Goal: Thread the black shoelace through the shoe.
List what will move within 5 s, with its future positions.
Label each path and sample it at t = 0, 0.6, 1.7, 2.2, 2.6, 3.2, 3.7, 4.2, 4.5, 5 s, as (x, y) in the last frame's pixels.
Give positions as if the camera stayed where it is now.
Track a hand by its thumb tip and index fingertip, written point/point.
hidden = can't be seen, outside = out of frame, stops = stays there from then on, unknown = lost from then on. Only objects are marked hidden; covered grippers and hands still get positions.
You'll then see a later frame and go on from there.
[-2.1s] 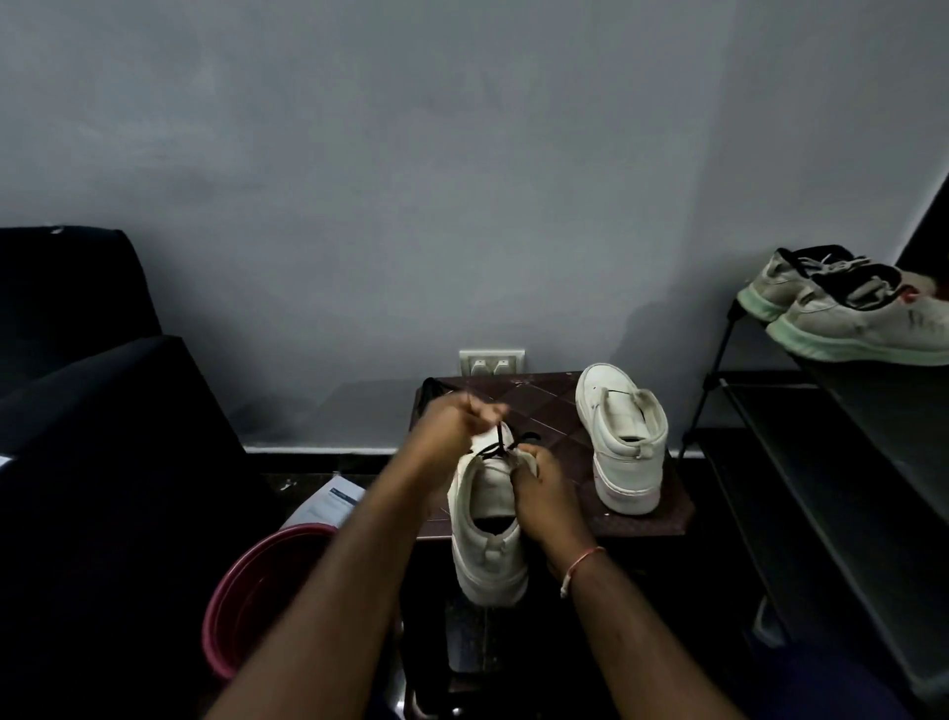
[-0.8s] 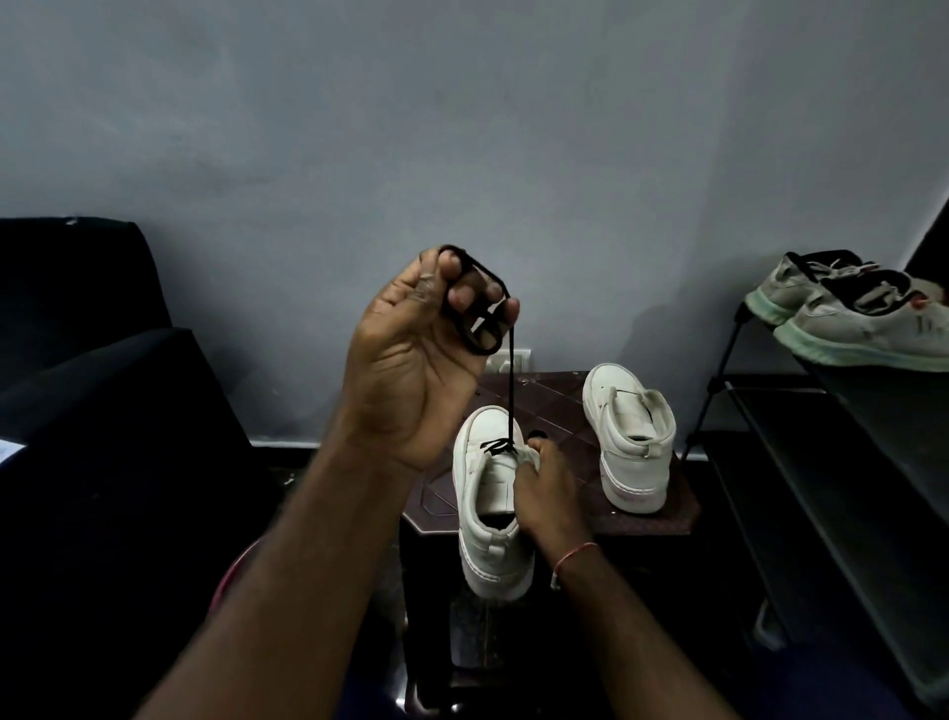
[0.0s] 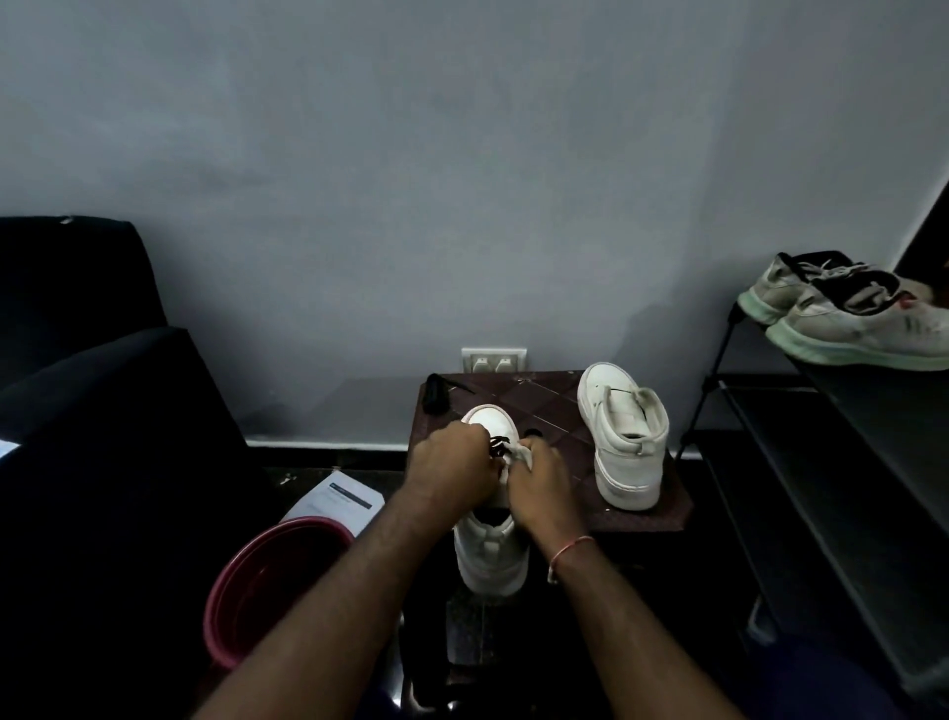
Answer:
black shoelace: (497, 445) (501, 450) (471, 349) (525, 401) (493, 427) (483, 426) stops
left hand: (495, 454)/(475, 452) (521, 398)/(493, 442) (469, 331)/(474, 327) (494, 452)/(467, 417) (475, 432)/(465, 451) (462, 441)/(478, 444) (463, 442)/(479, 442) (464, 428)/(485, 446) (482, 440)/(483, 440) (451, 414)/(456, 414)
right hand: (513, 458)/(507, 451) (519, 458)/(513, 451) (509, 273)/(527, 298) (559, 272)/(581, 288) (497, 378)/(494, 365) (501, 442)/(494, 444) (489, 443)/(480, 445) (494, 444)/(487, 425) (484, 446)/(486, 424) (489, 448)/(499, 414)

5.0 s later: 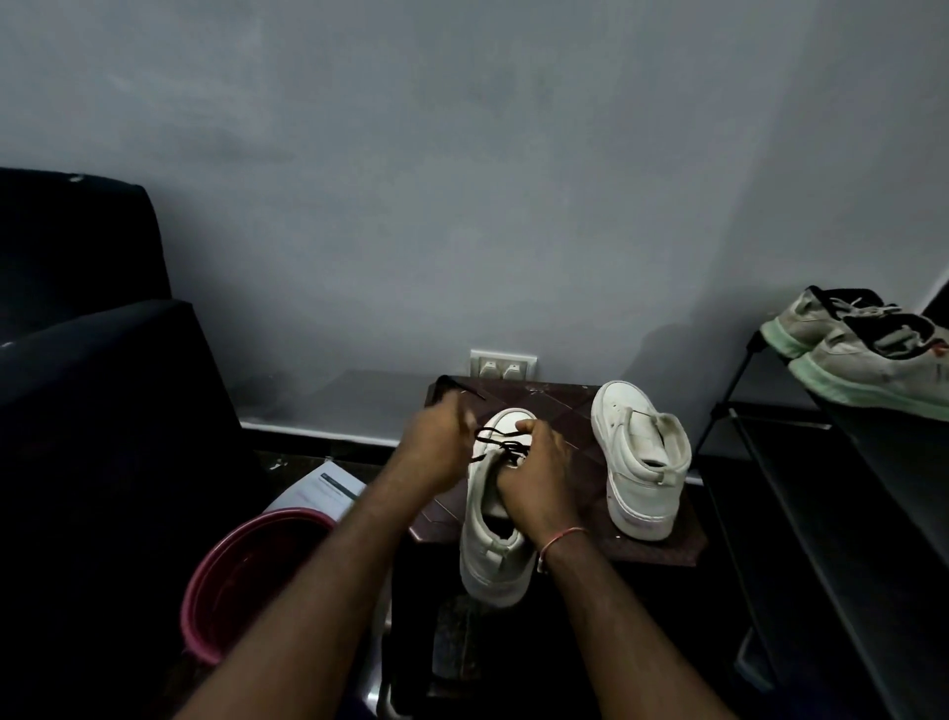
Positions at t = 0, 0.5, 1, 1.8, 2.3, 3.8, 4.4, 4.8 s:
black shoelace: (495, 444) (486, 420) (515, 449) (499, 451) (515, 453) stops
left hand: (466, 422)/(471, 423) (459, 365)/(467, 373) (499, 446)/(482, 466) (465, 440)/(460, 425) (502, 450)/(485, 456) (461, 445)/(460, 462) (500, 456)/(492, 461) (491, 449)/(476, 453)
right hand: (501, 461)/(514, 427) (507, 467)/(533, 421) (504, 463)/(535, 424) (520, 444)/(523, 447) (517, 462)/(530, 478) (536, 443)/(534, 459) (521, 464)/(526, 472) (535, 456)/(536, 466)

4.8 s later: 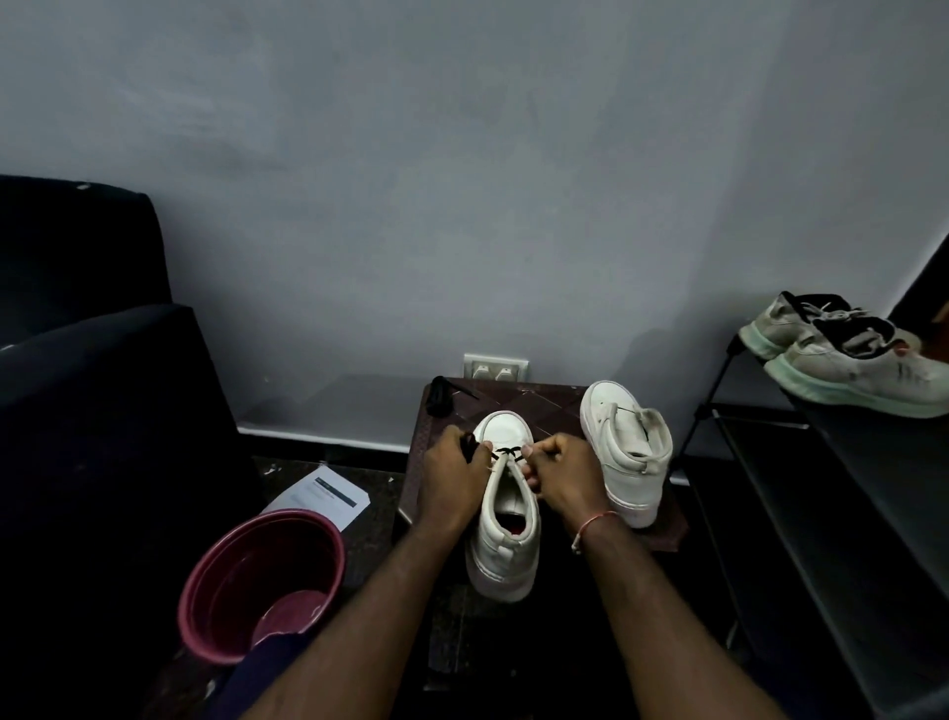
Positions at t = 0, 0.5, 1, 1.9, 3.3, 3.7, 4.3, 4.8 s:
white high-top sneaker: (503, 506) (503, 509) (503, 509) (502, 512) (490, 517) (492, 513) (490, 523) (498, 528)
black shoelace: (504, 451) (501, 428) (475, 437) (470, 451) (496, 493) (496, 485) (485, 480) (469, 473)
left hand: (485, 442)/(471, 446) (505, 384)/(511, 376) (417, 358)/(434, 353) (462, 440)/(462, 439) (496, 526)/(507, 501) (502, 507)/(505, 472) (490, 509)/(477, 485) (487, 489)/(475, 471)
right hand: (526, 449)/(527, 458) (532, 352)/(530, 347) (530, 372)/(520, 374) (481, 469)/(500, 456) (504, 539)/(517, 493) (503, 537)/(513, 490) (505, 515)/(499, 471) (503, 478)/(486, 451)

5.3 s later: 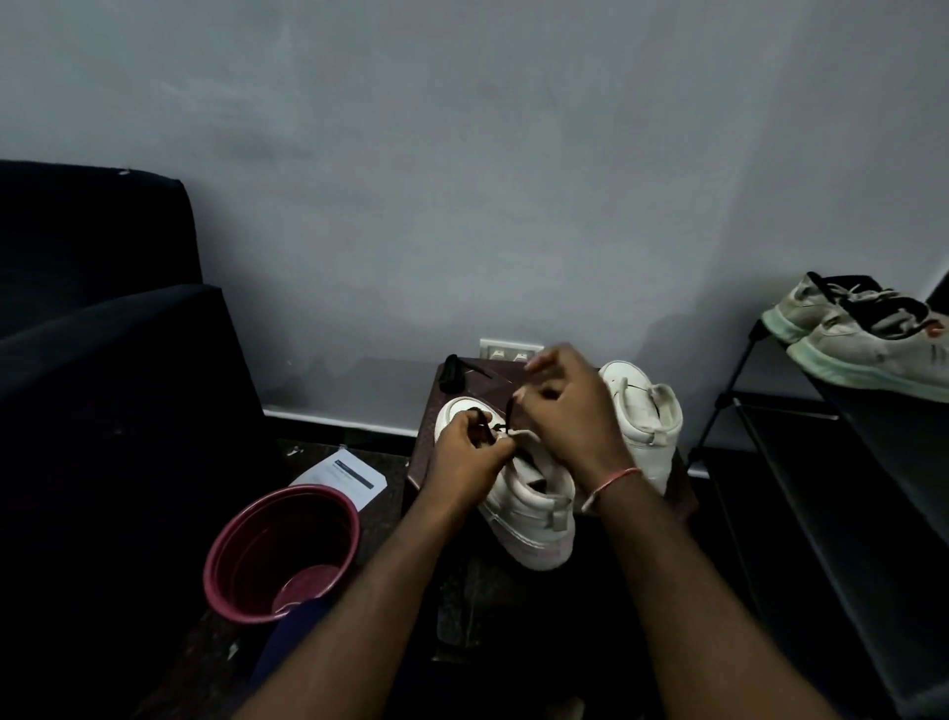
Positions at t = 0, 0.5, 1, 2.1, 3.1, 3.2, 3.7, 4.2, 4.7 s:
black shoelace: (498, 423) (530, 452) (557, 382) (555, 369) (506, 429) (497, 438) (517, 425) (519, 431) (527, 426)
left hand: (512, 439)/(497, 419) (524, 462)/(508, 438) (522, 459)/(516, 432) (525, 445)/(523, 404) (546, 364)/(546, 362) (538, 378)/(547, 383) (519, 424)/(521, 427) (533, 425)/(528, 431) (534, 424)/(533, 424)
right hand: (529, 393)/(528, 372) (570, 455)/(566, 449) (593, 335)/(582, 324) (585, 305)/(567, 341) (538, 354)/(529, 339) (537, 365)/(526, 353) (524, 436)/(527, 440) (549, 432)/(538, 438) (543, 431)/(533, 428)

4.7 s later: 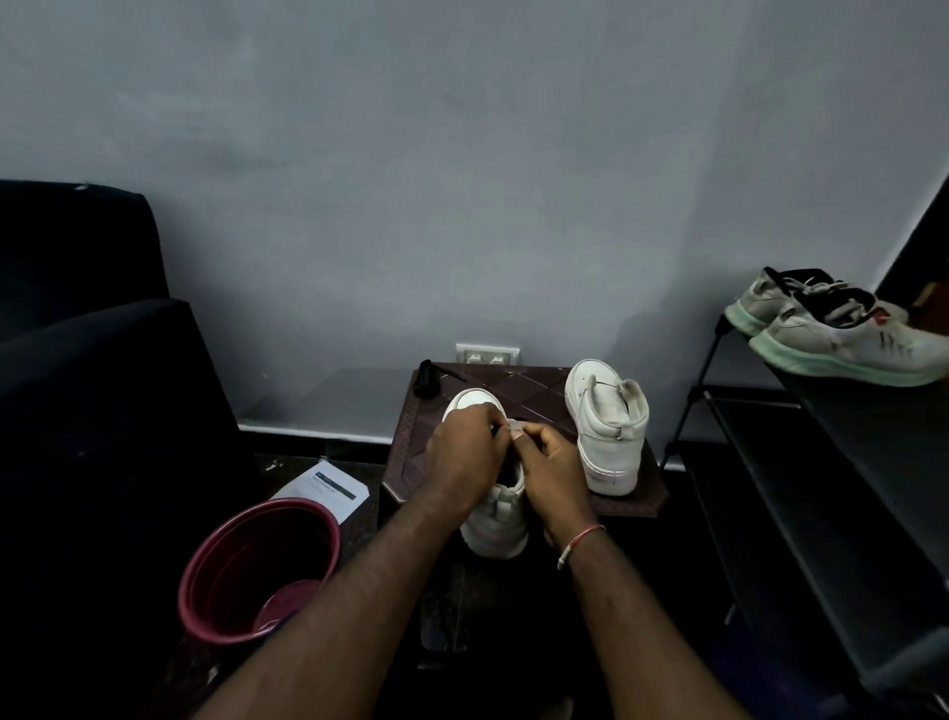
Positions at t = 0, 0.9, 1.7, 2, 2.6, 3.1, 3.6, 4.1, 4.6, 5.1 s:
black shoelace: (498, 426) (516, 426) (542, 374) (544, 375) (497, 417) (488, 420) (482, 415) (495, 411) (464, 400) (498, 411)
left hand: (505, 424)/(504, 424) (505, 425)/(507, 419) (498, 426)/(495, 407) (497, 424)/(498, 420) (434, 451)/(430, 442) (446, 462)/(448, 476) (466, 374)/(459, 351) (488, 406)/(485, 368) (420, 373)/(419, 366) (486, 439)/(468, 411)
right hand: (514, 431)/(504, 428) (537, 441)/(536, 439) (571, 331)/(560, 342) (590, 326)/(580, 334) (545, 436)/(547, 444) (534, 425)/(547, 442) (481, 410)/(473, 405) (503, 393)/(508, 408) (518, 423)/(529, 458) (531, 373)/(516, 371)

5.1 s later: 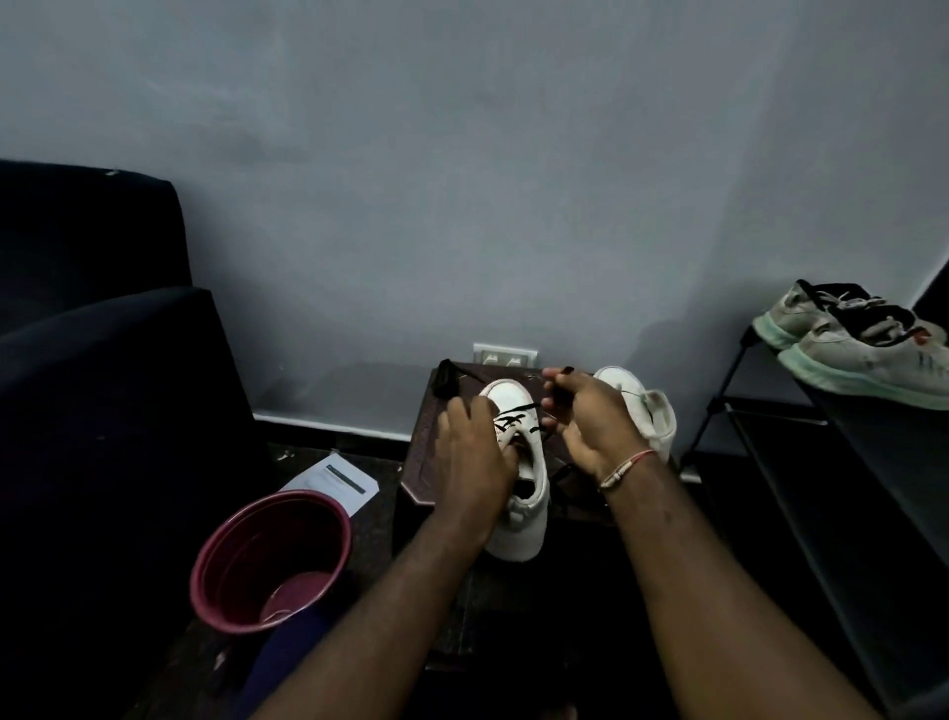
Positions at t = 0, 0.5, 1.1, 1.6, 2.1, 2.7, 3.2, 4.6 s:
black shoelace: (522, 416) (516, 420) (525, 428) (525, 424) (526, 424) (531, 425) (500, 434) (520, 433)
left hand: (509, 444)/(491, 415) (511, 470)/(501, 453) (510, 448)/(499, 442) (511, 461)/(504, 451) (508, 445)/(498, 439) (523, 434)/(513, 449) (488, 347)/(491, 362) (495, 441)/(484, 435)
right hand: (557, 379)/(543, 376) (529, 439)/(531, 427) (528, 446)/(531, 447) (528, 439)/(532, 449) (528, 416)/(533, 459) (523, 438)/(521, 436) (518, 437)/(511, 433) (513, 436)/(517, 433)

